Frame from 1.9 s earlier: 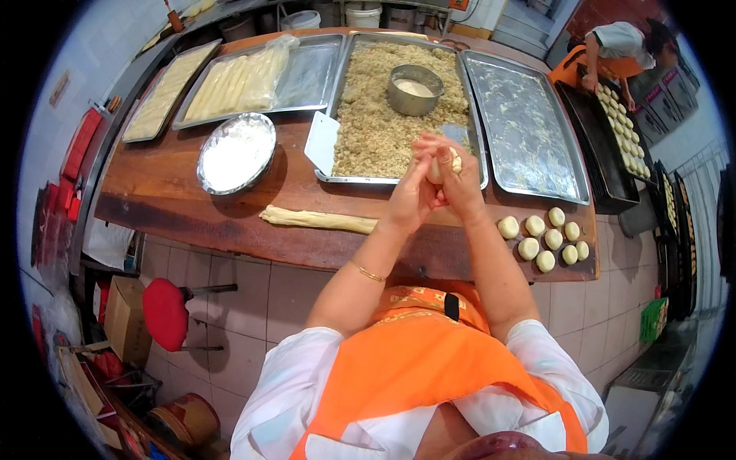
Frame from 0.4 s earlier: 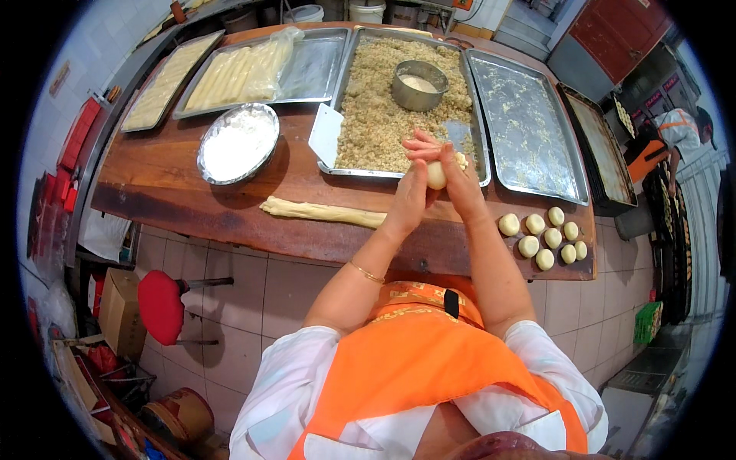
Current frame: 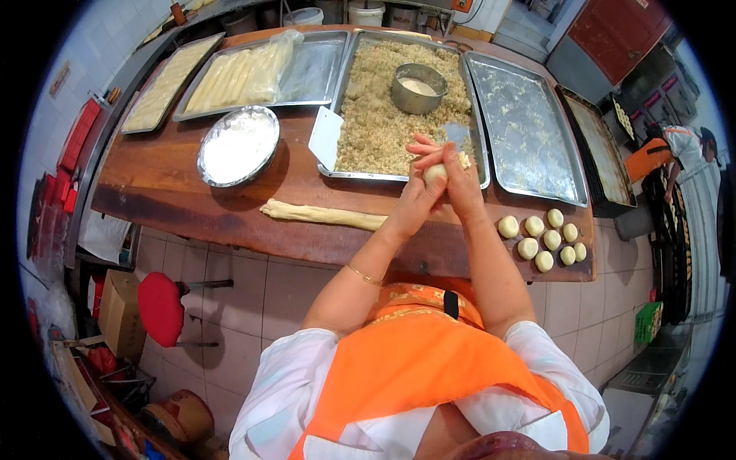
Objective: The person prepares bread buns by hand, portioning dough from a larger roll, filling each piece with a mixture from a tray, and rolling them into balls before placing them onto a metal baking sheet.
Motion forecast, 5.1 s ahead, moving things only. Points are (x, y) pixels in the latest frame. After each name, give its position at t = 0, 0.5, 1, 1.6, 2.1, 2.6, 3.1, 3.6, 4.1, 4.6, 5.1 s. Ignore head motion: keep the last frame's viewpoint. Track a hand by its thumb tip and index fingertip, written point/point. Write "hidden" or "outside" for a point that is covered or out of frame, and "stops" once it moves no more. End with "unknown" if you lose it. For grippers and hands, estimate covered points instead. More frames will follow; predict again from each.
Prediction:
filled dough bun: (437, 175) (429, 177) (426, 176) (427, 178) (439, 185) (451, 234) (428, 236) (427, 234) (423, 241) (419, 242) (432, 225)
small dough scrap: hidden hidden hidden (450, 165) hidden hidden hidden hidden (463, 241) stops
left hand: (432, 166)/(446, 167) (419, 165)/(430, 163) (422, 164)/(434, 164) (408, 160)/(427, 159) (428, 171)/(443, 179) (457, 245)/(457, 227) (433, 243)/(439, 224) (441, 208)/(442, 201) (443, 209)/(440, 190) (442, 215)/(439, 193) (421, 204)/(433, 211)
right hand: (450, 143)/(413, 151) (448, 138)/(406, 155) (440, 144)/(409, 157) (441, 166)/(444, 167) (454, 184)/(457, 178) (466, 239)/(466, 232) (459, 239)/(455, 221) (440, 249)/(449, 232) (470, 248)/(476, 236) (623, 307)/(635, 299) (475, 258)/(483, 235)

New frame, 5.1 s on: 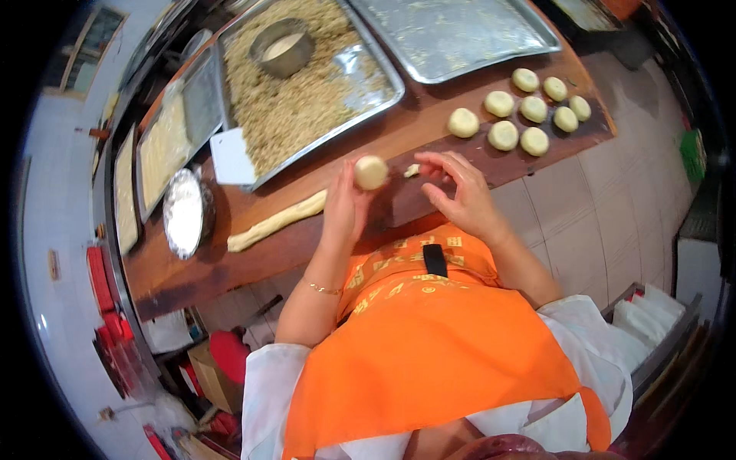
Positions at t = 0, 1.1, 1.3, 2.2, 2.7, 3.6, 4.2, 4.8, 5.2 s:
filled dough bun: (370, 172) (473, 165) (478, 156) stops
long dough roll: (283, 217) (285, 221) (287, 219) (274, 225) (261, 229) stops
dough piece for a bun: hidden hidden hidden hidden (390, 129) (361, 198) (370, 207) (368, 202) (366, 199)
left hand: (341, 161)/(364, 156) (331, 215)/(315, 185) (318, 220)/(305, 192) (324, 203)/(322, 200) (405, 180)/(403, 164) (348, 195)/(352, 182) (397, 165)/(389, 125) (390, 192)/(383, 153) (359, 206)/(355, 189)
right hand: (428, 188)/(424, 157) (444, 158)/(444, 153) (370, 183)/(366, 170) (332, 203)/(333, 193) (392, 136)/(386, 121) (403, 157)/(393, 147) (418, 137)/(407, 125) (411, 149)/(402, 140) (391, 93)/(389, 88)

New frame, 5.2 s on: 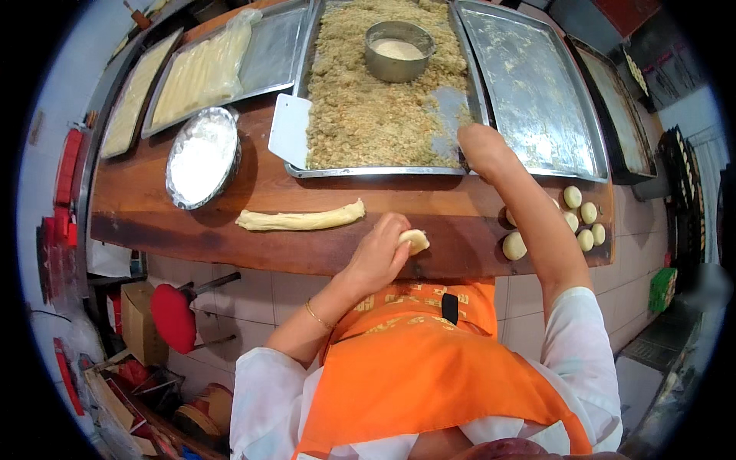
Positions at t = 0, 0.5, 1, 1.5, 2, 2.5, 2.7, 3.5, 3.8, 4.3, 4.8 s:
dough piece for a bun: (414, 240) (389, 229) (384, 213) (376, 221) (370, 221) (363, 197) (359, 174) (384, 125) (380, 118) (372, 91) (397, 125)
left hand: (406, 244)/(409, 227) (380, 225)/(391, 219) (378, 208)/(388, 189) (370, 213)/(383, 192) (359, 204)/(379, 190) (352, 176)/(369, 167) (357, 152)/(363, 148) (368, 106)/(378, 106) (371, 108)/(376, 103) (333, 76)/(365, 69) (369, 99)/(385, 102)
right hand: (472, 154)/(472, 149) (394, 131)/(405, 100) (403, 109)/(406, 112) (395, 94)/(397, 108) (388, 91)/(392, 120) (440, 77)/(415, 89) (428, 78)/(416, 106) (388, 129)/(390, 103) (388, 127)/(391, 109) (376, 99)/(379, 88) (391, 118)/(389, 88)

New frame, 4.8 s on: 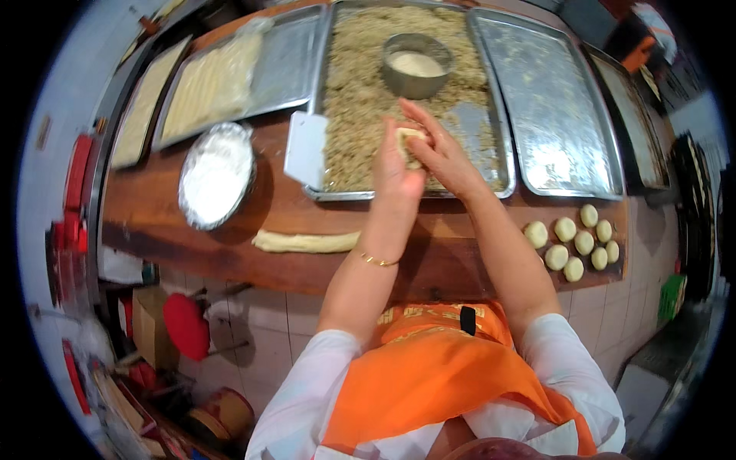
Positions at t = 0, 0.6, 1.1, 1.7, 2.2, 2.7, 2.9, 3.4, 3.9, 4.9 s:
dough piece for a bun: (411, 146) (408, 128) (413, 143) (413, 153) (423, 157) (427, 164) (434, 174) (448, 181) (458, 202) (440, 209)
left hand: (381, 119)/(397, 121) (379, 119)/(398, 113) (390, 115)/(409, 120) (388, 132)/(417, 133) (396, 141)/(421, 129) (404, 146)/(429, 136) (411, 148)/(434, 138) (421, 156)/(449, 160) (425, 184)/(454, 172) (410, 199)/(435, 181)
right hand: (405, 140)/(402, 108) (423, 123)/(419, 91) (411, 145)/(405, 105) (414, 161)/(401, 123) (399, 178)/(395, 135) (404, 159)/(397, 122) (409, 161)/(405, 130) (444, 159)/(417, 148) (460, 185)/(419, 163) (441, 197)/(400, 192)

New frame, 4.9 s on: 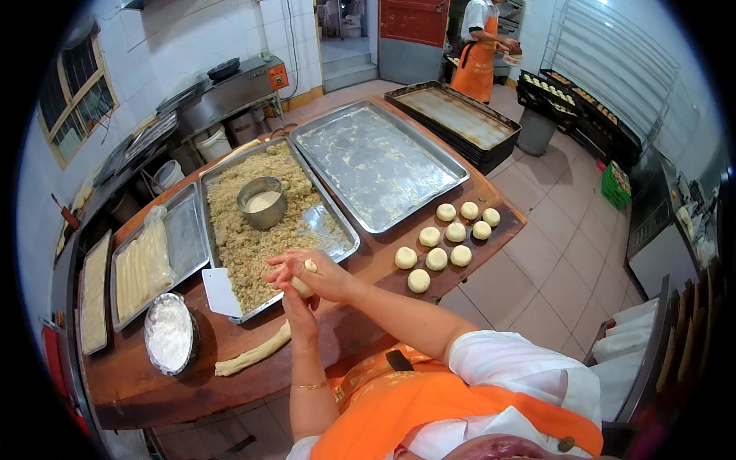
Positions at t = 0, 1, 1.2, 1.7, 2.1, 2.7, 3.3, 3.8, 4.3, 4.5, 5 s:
dough piece for a bun: (304, 281) (288, 286) (282, 295) (267, 308) (277, 311) (311, 318) hidden hidden (340, 317) (341, 315) (366, 303)
small dough scrap: hidden hidden hidden hidden hidden (333, 273) (354, 311) (354, 311) (354, 311) (354, 311) hidden
left hand: (281, 283)/(300, 268) (279, 280)/(293, 269) (272, 280)/(294, 263) (268, 282)/(288, 269) (280, 280)/(307, 275) (346, 314)/(336, 295) (338, 285)/(328, 275) (339, 290)/(325, 273) (332, 300)/(322, 284) (349, 323)/(329, 300) (339, 303)/(351, 295)
right hand: (287, 269)/(275, 283) (301, 274)/(303, 265) (309, 269)/(310, 263) (299, 284)/(298, 278) (310, 289)/(306, 286) (340, 280)/(334, 274) (376, 288)/(369, 277) (382, 295)/(376, 287) (388, 299)/(382, 296) (383, 306)/(379, 304) (365, 321)/(351, 289)

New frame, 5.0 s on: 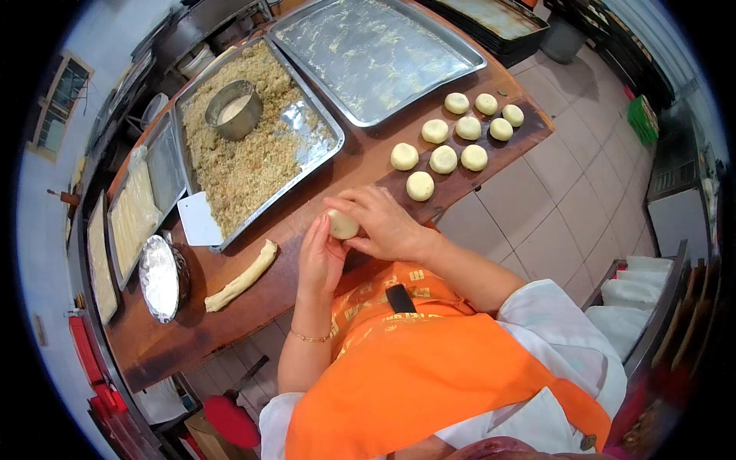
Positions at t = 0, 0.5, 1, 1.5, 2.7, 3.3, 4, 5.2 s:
long dough roll: (245, 279) (245, 279) (245, 279) (245, 279) (246, 280) (241, 288) stops
dough piece for a bun: (342, 223) (427, 171) (518, 93) (501, 81) (486, 84) stops
short dough chunk: hidden hidden hidden hidden hidden hidden (286, 243) (315, 258)
left hand: (321, 218)/(336, 206) (348, 210)/(357, 197) (331, 227)/(340, 220) (333, 216)/(341, 212) (261, 285)/(244, 265) (264, 279)/(260, 266) (284, 279)/(267, 257) (253, 287)/(241, 278)
right hand: (352, 238)/(331, 200) (426, 186)/(434, 151) (513, 96)/(518, 89) (493, 85)/(498, 74) (296, 244)/(285, 233) (269, 277)/(271, 262) (277, 253)/(284, 246) (392, 92)/(375, 79)

